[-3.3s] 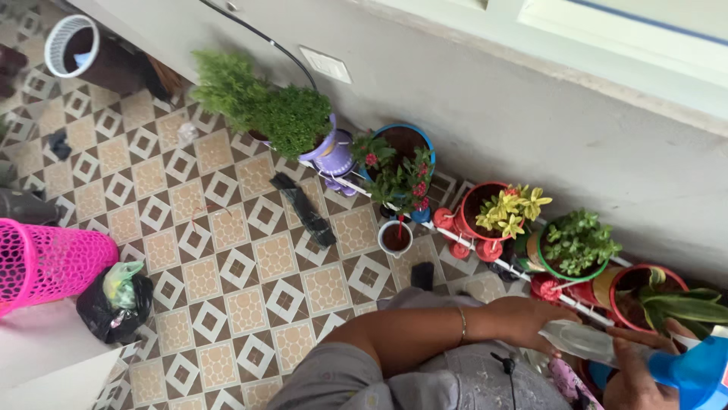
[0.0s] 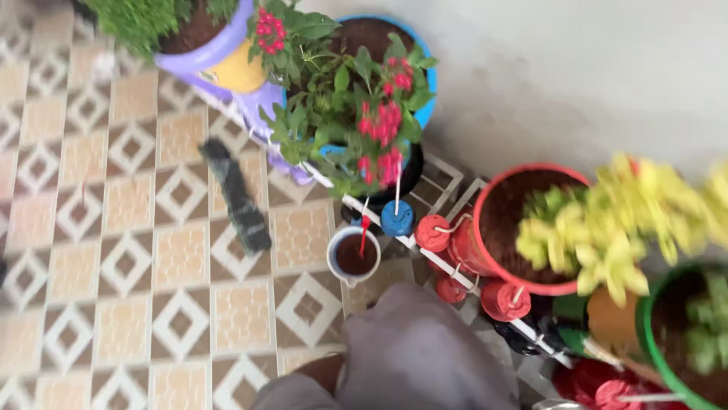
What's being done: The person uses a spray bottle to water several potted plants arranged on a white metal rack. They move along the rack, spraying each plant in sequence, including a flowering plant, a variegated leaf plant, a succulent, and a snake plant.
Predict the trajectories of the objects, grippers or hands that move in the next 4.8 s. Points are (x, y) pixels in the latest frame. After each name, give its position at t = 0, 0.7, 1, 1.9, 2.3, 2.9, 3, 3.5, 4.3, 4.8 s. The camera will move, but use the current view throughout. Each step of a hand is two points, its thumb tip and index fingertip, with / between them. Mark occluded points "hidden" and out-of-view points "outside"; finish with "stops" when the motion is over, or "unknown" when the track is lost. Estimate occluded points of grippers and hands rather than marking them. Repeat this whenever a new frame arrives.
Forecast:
left hand: (363, 337)/(356, 316) (451, 318)/(464, 298) outside outside outside outside outside outside outside outside

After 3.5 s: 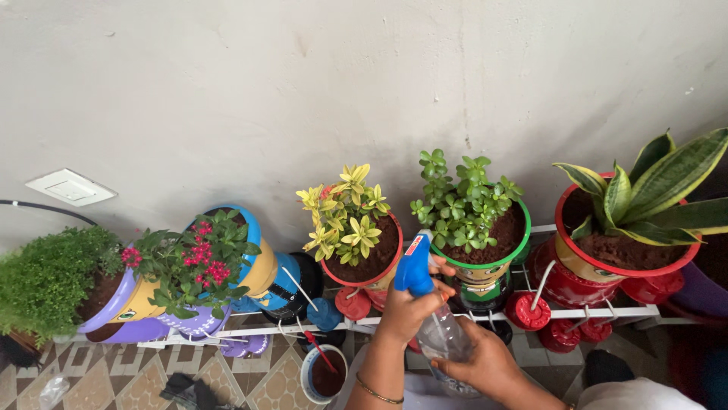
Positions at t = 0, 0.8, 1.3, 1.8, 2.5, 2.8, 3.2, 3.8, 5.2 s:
clear spray bottle with blue trigger head: (436, 323) (438, 324) (438, 323) (437, 322) (447, 324) (446, 325) (442, 325) (444, 327) (452, 329)
left hand: (442, 293)/(438, 260) (446, 291)/(441, 267) (446, 291)/(441, 267) (444, 288)/(440, 265) (451, 290)/(445, 257) (454, 293)/(450, 270) (453, 297)/(450, 274) (456, 301)/(453, 276) (459, 302)/(461, 275)
right hand: (437, 365)/(449, 318) (438, 366)/(456, 318) (438, 366)/(450, 320) (436, 366)/(446, 322) (492, 246)/(503, 235) (478, 252)/(486, 244) (470, 250)/(475, 245) stops

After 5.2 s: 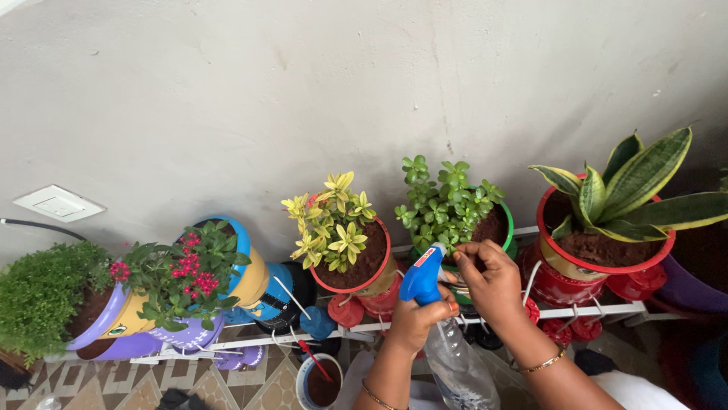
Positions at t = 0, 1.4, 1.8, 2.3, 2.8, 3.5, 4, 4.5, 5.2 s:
clear spray bottle with blue trigger head: (442, 333) (446, 337) (448, 337) (449, 337) (462, 330) (461, 335) (465, 332) (456, 334) (452, 336)
left hand: (448, 305)/(450, 279) (449, 310)/(450, 281) (455, 307)/(453, 283) (455, 308)/(454, 282) (466, 301)/(462, 258) (468, 306)/(464, 275) (472, 307)/(469, 266) (461, 306)/(461, 276) (461, 314)/(462, 286)
right hand: (458, 256)/(459, 250) (454, 259)/(454, 257) (455, 258)/(455, 259) (457, 258)/(457, 256) (469, 256)/(466, 249) (474, 251)/(474, 245) (475, 254)/(472, 247) (475, 251)/(473, 244) (463, 255)/(464, 251)

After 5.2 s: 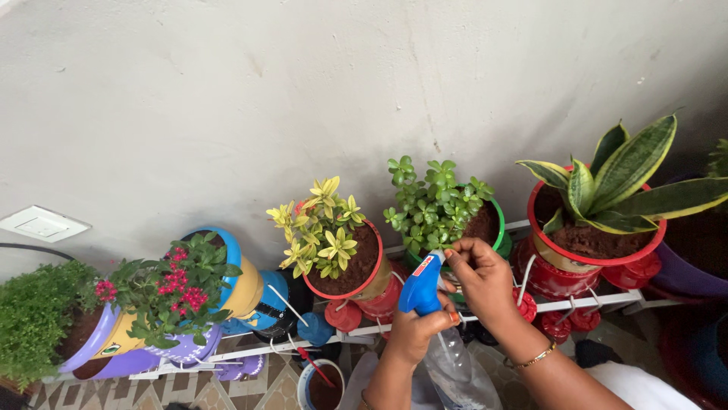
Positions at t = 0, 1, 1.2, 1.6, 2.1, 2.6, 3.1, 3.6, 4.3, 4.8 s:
clear spray bottle with blue trigger head: (441, 338) (428, 334) (426, 335) (425, 336) (426, 335) (435, 330) (432, 316) (423, 322) (411, 328) (412, 328)
left hand: (450, 315)/(450, 286) (431, 303)/(430, 278) (426, 302)/(425, 279) (422, 306)/(420, 268) (422, 303)/(417, 265) (427, 292)/(417, 253) (429, 283)/(416, 250) (419, 278)/(410, 249) (410, 298)/(411, 268) (409, 295)/(411, 268)
right hand: (450, 254)/(451, 251) (451, 256)/(450, 252) (451, 261)/(448, 254) (441, 264)/(442, 259) (439, 268)/(438, 264) (448, 294)/(446, 285) (448, 361)/(449, 320) (438, 372)/(437, 332) (423, 378)/(427, 339) (425, 377)/(430, 336)

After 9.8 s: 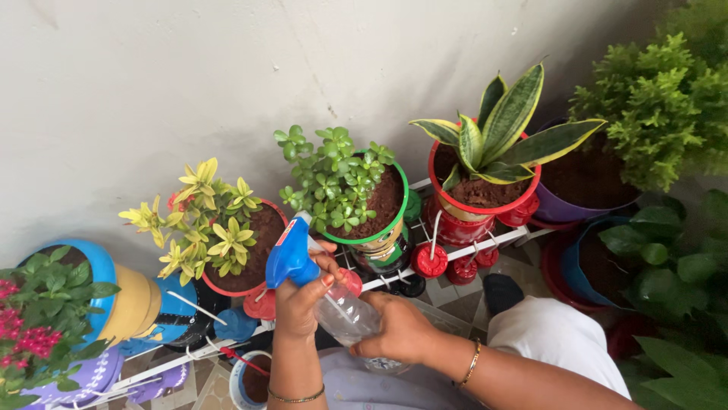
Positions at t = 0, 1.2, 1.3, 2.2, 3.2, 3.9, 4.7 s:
clear spray bottle with blue trigger head: (337, 307) (341, 307) (342, 308) (348, 299) (394, 291) (424, 293) (416, 268)
left hand: (328, 279)/(325, 246) (332, 282)/(330, 245) (333, 282)/(329, 244) (342, 277)/(331, 236) (341, 269)/(334, 232) (365, 273)/(356, 239) (351, 257)/(344, 228)
right hand: (356, 353)/(360, 305) (357, 352)/(360, 305) (357, 352)/(360, 307) (367, 338)/(368, 297) (460, 327)/(451, 283) (476, 323)/(479, 279) (481, 303)/(492, 263)

